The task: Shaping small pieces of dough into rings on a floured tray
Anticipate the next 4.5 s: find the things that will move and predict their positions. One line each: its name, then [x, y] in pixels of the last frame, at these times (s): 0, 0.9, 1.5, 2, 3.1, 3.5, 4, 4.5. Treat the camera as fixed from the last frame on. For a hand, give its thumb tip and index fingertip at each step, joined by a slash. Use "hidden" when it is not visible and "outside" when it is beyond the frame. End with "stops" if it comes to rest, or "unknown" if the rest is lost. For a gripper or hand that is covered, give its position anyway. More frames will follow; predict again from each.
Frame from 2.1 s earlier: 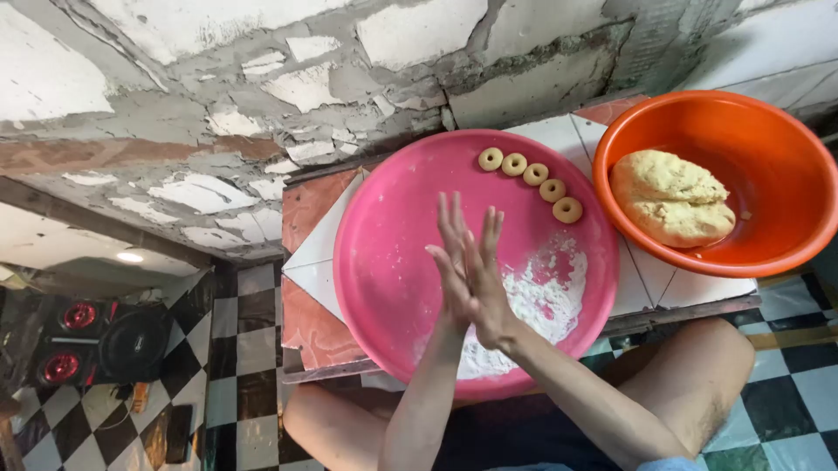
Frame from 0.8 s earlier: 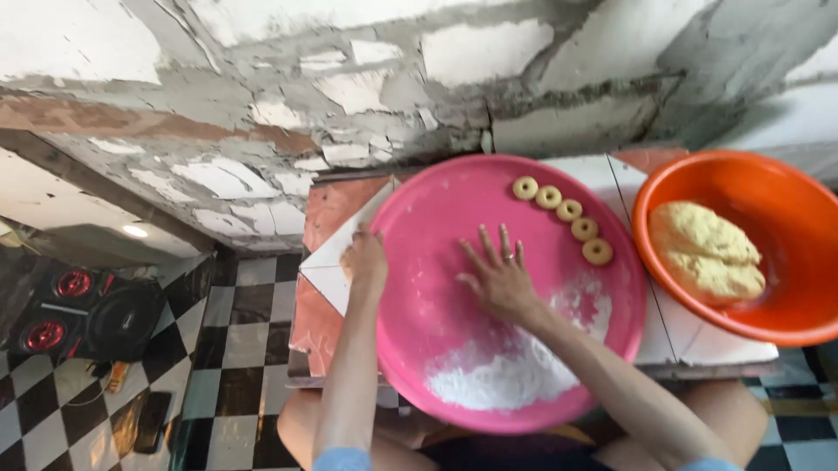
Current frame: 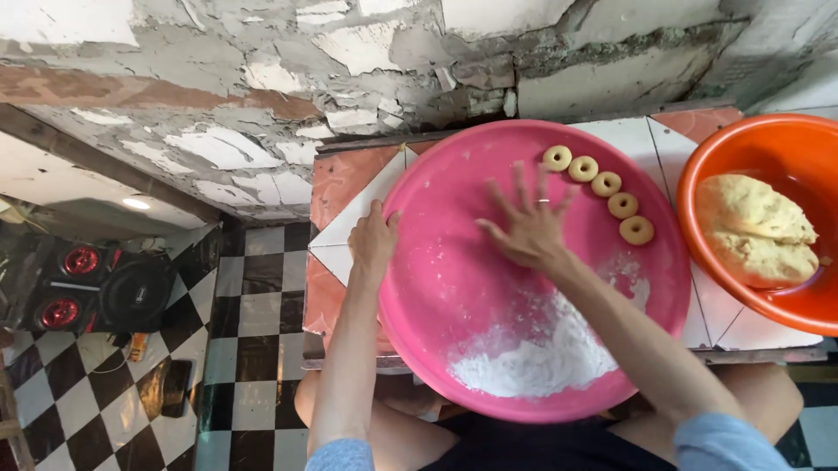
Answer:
right hand: [481, 221]/[488, 180] [462, 228]/[465, 184] [491, 243]/[494, 200] [480, 260]/[480, 215] [443, 257]/[437, 215] [444, 283]/[436, 236] [442, 277]/[433, 236] [444, 264]/[438, 219]

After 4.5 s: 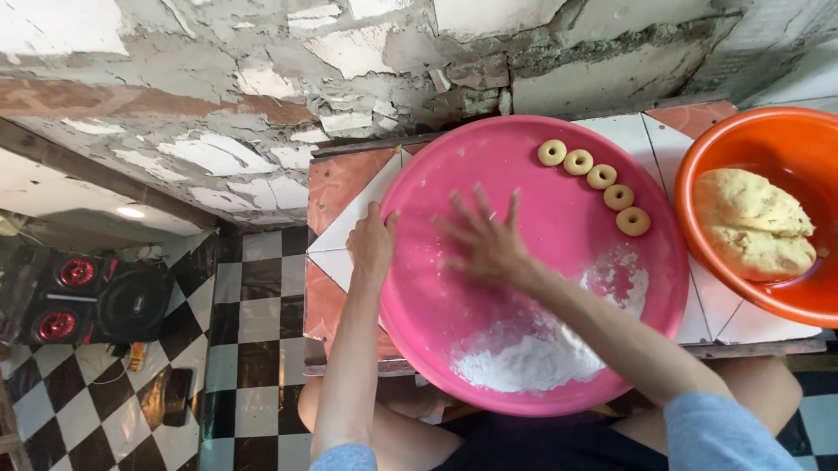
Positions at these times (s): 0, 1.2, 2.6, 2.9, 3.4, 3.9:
left hand: [396, 213]/[381, 214] [399, 211]/[385, 213] [393, 208]/[380, 207] [392, 207]/[377, 203] [388, 204]/[373, 205] [589, 269]/[584, 214]
right hand: [443, 264]/[435, 220] [465, 282]/[458, 236] [458, 286]/[452, 241] [507, 217]/[519, 180] [601, 260]/[600, 244] [670, 277]/[687, 244]

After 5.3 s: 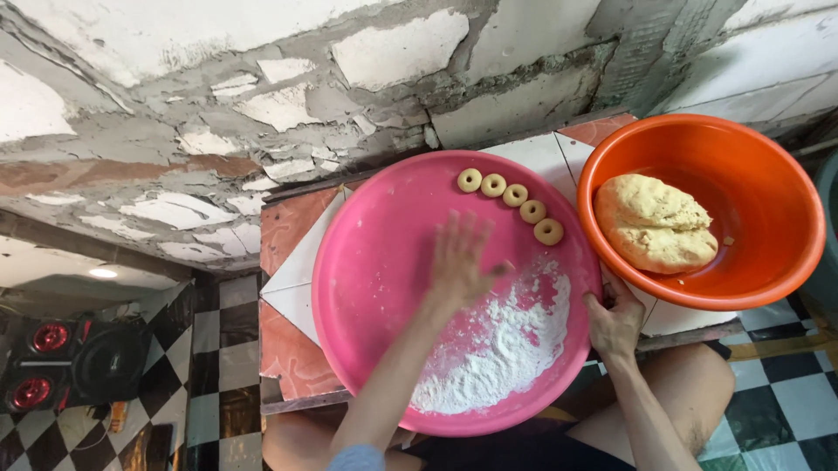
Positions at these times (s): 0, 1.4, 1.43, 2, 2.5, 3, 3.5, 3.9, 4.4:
left hand: [512, 270]/[492, 220] [485, 250]/[456, 210] [484, 256]/[454, 214] [511, 292]/[487, 241] [545, 309]/[522, 246] [554, 299]/[532, 239] [551, 293]/[528, 236] [562, 308]/[542, 252] [550, 309]/[532, 253]

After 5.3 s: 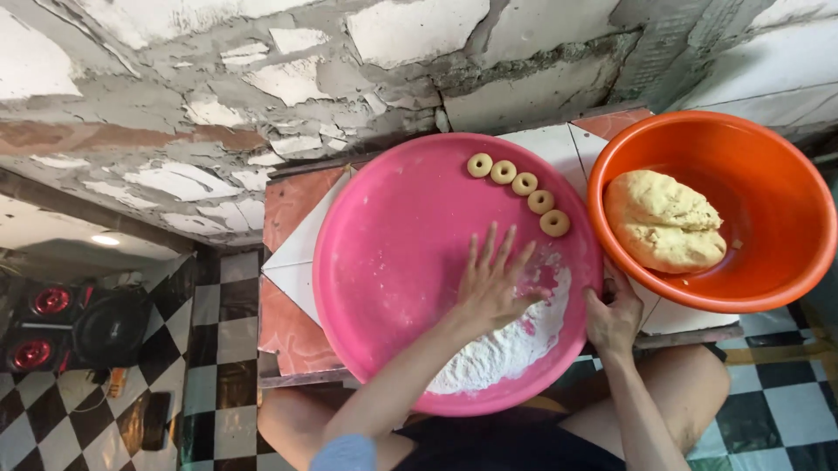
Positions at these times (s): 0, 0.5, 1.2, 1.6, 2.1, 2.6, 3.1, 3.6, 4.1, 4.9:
left hand: [546, 301]/[532, 241] [550, 286]/[531, 230] [485, 239]/[459, 194] [496, 235]/[471, 193] [493, 232]/[470, 186] [484, 235]/[460, 187] [474, 232]/[448, 187] [482, 252]/[457, 196] [484, 259]/[459, 206] [497, 238]/[473, 189]

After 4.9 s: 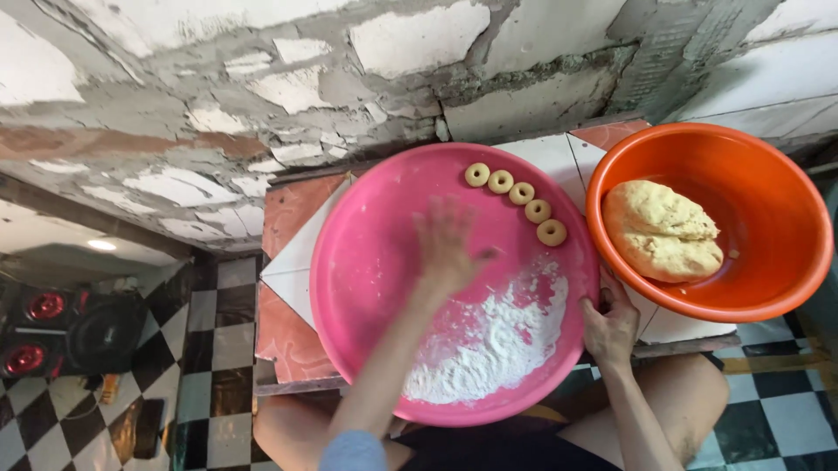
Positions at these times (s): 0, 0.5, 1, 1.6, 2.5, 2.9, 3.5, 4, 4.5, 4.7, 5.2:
left hand: [497, 249]/[473, 200] [491, 247]/[461, 200] [487, 250]/[458, 203] [498, 293]/[470, 236] [480, 273]/[452, 225] [500, 256]/[470, 212] [510, 285]/[486, 223] [490, 287]/[463, 234] [505, 298]/[484, 244] [521, 269]/[503, 218] [523, 266]/[500, 214]

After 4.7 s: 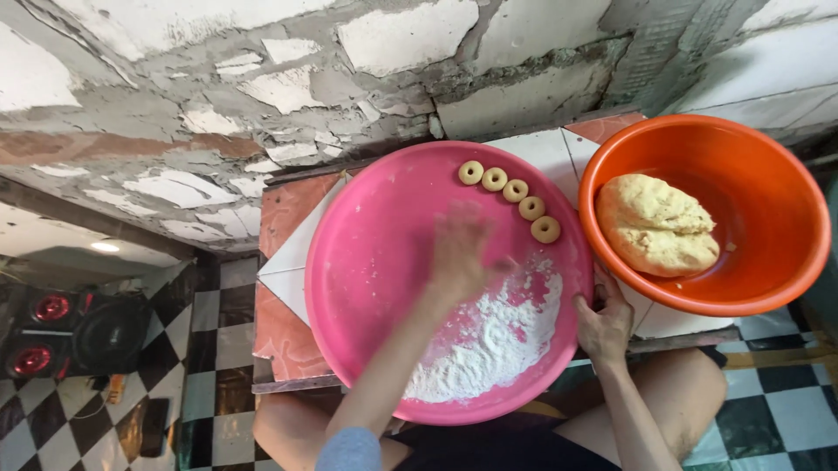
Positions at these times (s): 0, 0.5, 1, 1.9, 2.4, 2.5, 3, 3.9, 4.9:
small dough ball: hidden hidden hidden hidden [436, 300] [446, 317] [446, 309] hidden hidden
left hand: [516, 265]/[499, 214] [518, 262]/[494, 210] [501, 258]/[475, 216] [466, 268]/[479, 242] [412, 262]/[436, 239] [413, 267]/[452, 243] [390, 273]/[420, 229] [339, 265]/[326, 261] [340, 267]/[329, 264]
right hand: [577, 295]/[590, 265] [574, 297]/[588, 268] [574, 299]/[587, 270] [599, 289]/[601, 265] [496, 305]/[487, 277] [469, 310]/[460, 274] [450, 262]/[442, 239] [438, 252]/[441, 223] [413, 302]/[406, 264]

